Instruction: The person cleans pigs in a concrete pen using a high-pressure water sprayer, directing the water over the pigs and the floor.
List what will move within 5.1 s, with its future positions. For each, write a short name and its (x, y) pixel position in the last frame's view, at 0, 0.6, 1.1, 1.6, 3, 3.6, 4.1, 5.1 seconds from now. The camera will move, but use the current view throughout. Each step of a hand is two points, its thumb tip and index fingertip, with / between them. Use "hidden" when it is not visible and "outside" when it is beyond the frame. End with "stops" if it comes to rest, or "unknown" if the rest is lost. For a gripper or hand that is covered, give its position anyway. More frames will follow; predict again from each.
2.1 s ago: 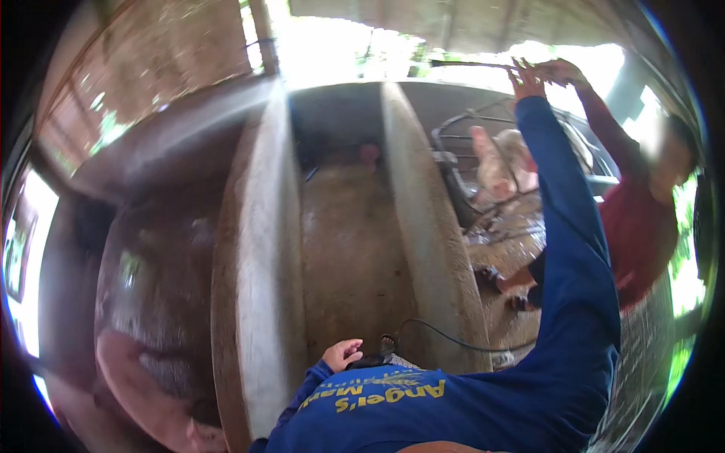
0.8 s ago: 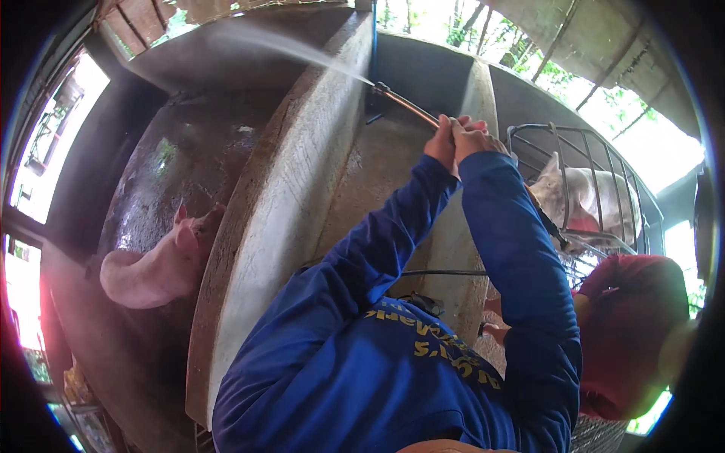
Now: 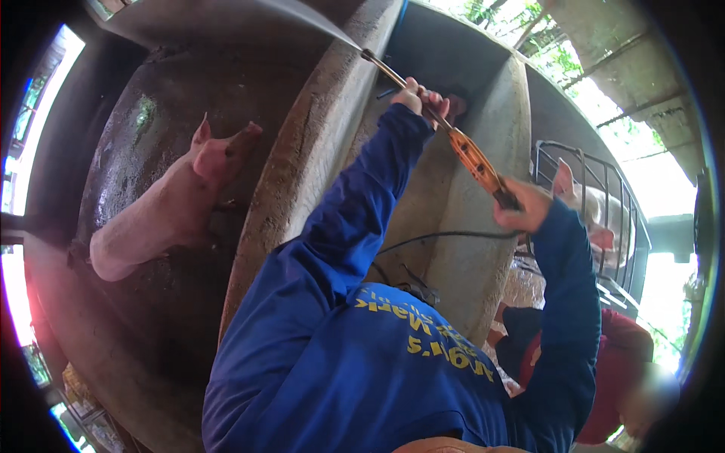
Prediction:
orange high-pressure spray gun with hose: (462, 145) (460, 48) outside outside outside outside outside outside
left hand: (407, 80)/(421, 89) (402, 33)/(407, 32) outside outside outside outside outside outside
right hand: (499, 224)/(493, 173) (533, 65)/(508, 61) outside outside outside outside outside outside

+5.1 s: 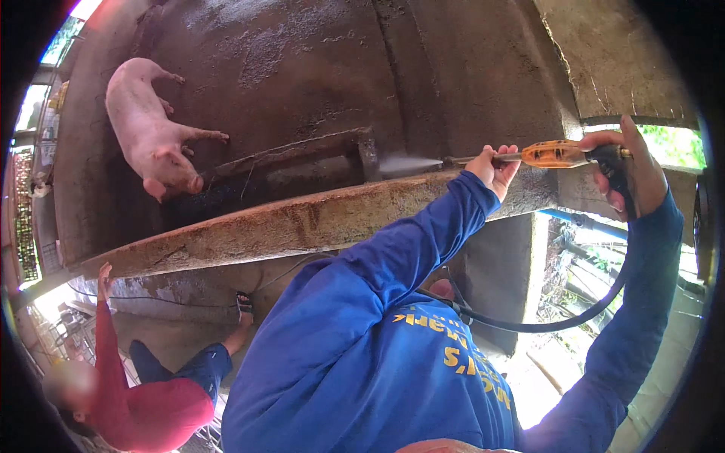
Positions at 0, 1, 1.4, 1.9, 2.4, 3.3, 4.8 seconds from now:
orange high-pressure spray gun with hose: (540, 155) (543, 162) (538, 158) (509, 169) (459, 175) (352, 168) (586, 171)
left hand: (486, 147)/(497, 149) (498, 143)/(506, 147) (488, 135)/(495, 139) (470, 123)/(479, 130) (418, 130)/(422, 136) (325, 129)/(334, 129) (549, 161)/(561, 168)
right hand: (626, 114)/(590, 144) (627, 141)/(585, 163) (633, 154)/(588, 163) (580, 230)/(543, 201) (541, 232)/(501, 209) (371, 252)/(368, 211) (673, 150)/(636, 164)

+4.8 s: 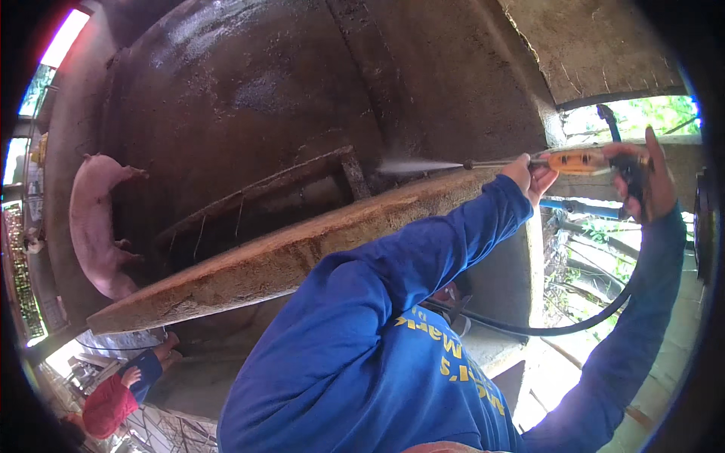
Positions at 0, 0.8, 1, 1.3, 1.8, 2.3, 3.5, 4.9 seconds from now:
orange high-pressure spray gun with hose: (561, 162) (515, 108) (501, 98) (477, 92) (477, 97) (507, 109) (546, 174) (570, 153)
left hand: (525, 156)/(537, 161) (488, 123)/(500, 121) (472, 118)/(484, 116) (452, 115)/(462, 110) (462, 117)/(472, 113) (492, 121)/(500, 122) (516, 149)/(528, 154) (539, 119)/(546, 123)
right hand: (644, 127)/(608, 148) (553, 20)/(542, 69) (533, 10)/(526, 61) outside/(498, 50) (479, 3)/(489, 57) (520, 28)/(522, 77) (617, 198)/(577, 190) (649, 230)/(602, 193)

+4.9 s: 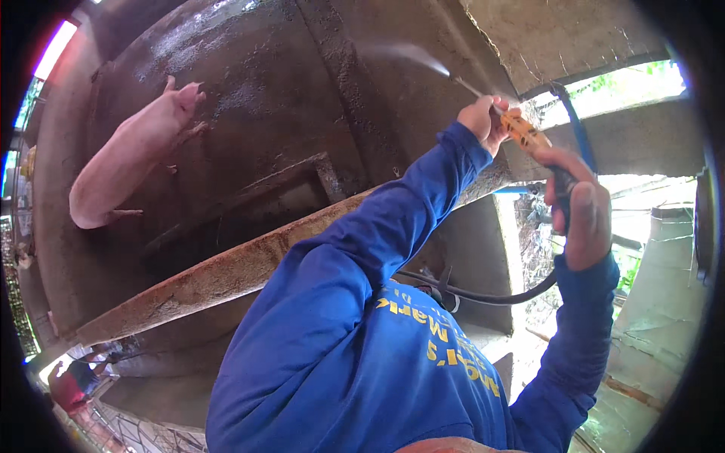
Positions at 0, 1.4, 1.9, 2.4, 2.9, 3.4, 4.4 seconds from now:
orange high-pressure spray gun with hose: (518, 129) (411, 163) (407, 168) (399, 157) (403, 149) (402, 150) (415, 139)
left hand: (494, 104)/(500, 107) (414, 124)/(413, 131) (411, 136)/(410, 143) (403, 118)/(404, 127) (400, 110)/(403, 116) (394, 108)/(396, 114) (397, 98)/(400, 102)
right hand: (594, 180)/(546, 159) (386, 237)/(405, 202) (382, 229)/(400, 197) (375, 231)/(391, 191) (386, 220)/(399, 182) (410, 221)/(410, 185) (446, 198)/(427, 166)

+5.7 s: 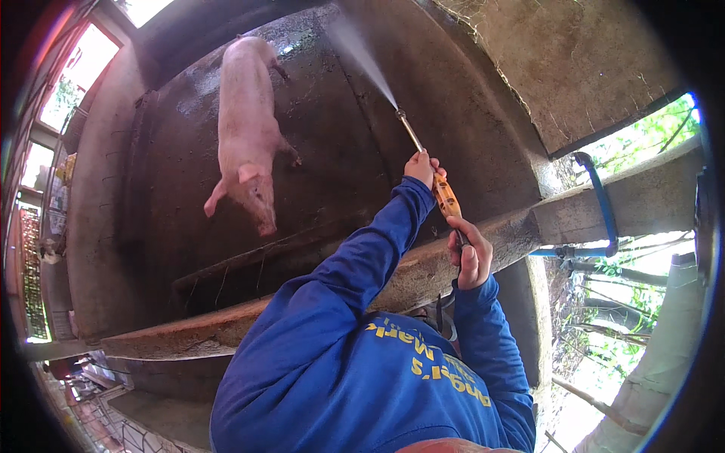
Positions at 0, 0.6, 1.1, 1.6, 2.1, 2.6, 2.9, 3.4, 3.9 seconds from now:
orange high-pressure spray gun with hose: (443, 194) (440, 186) (441, 183) (438, 180) (440, 180) (437, 185) (439, 183) (443, 180) (471, 206)
left hand: (426, 152)/(428, 151) (421, 146)/(425, 150) (422, 142)/(425, 143) (418, 140)/(421, 140) (426, 154)/(430, 156) (422, 166)/(428, 167) (423, 163)/(428, 164) (424, 151)/(429, 155) (453, 193)/(457, 192)
right hand: (474, 251)/(455, 221) (467, 238)/(451, 213) (469, 233)/(451, 210) (466, 229)/(449, 208) (460, 208)/(450, 199) (457, 206)/(444, 200) (465, 205)/(448, 198) (472, 208)/(454, 196) (517, 209)/(490, 212)

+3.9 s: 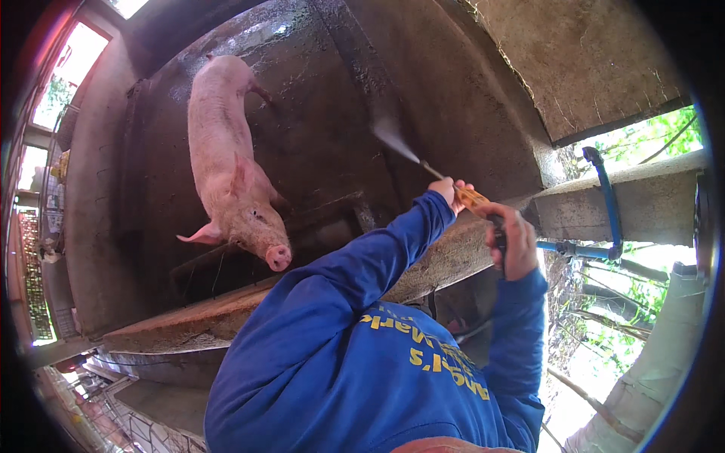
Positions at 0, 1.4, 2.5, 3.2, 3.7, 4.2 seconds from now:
orange high-pressure spray gun with hose: (468, 197) (460, 189) (457, 191) (480, 186) (469, 172) (449, 161)
left hand: (449, 180)/(454, 179) (441, 169)/(446, 172) (432, 172)/(442, 176) (466, 168)/(473, 173) (449, 145)/(454, 147) (432, 134)/(436, 137)
right hand: (517, 208)/(487, 209) (499, 198)/(472, 200) (503, 191)/(472, 199) (512, 194)/(489, 198) (509, 193)/(479, 187) (491, 184)/(463, 177)

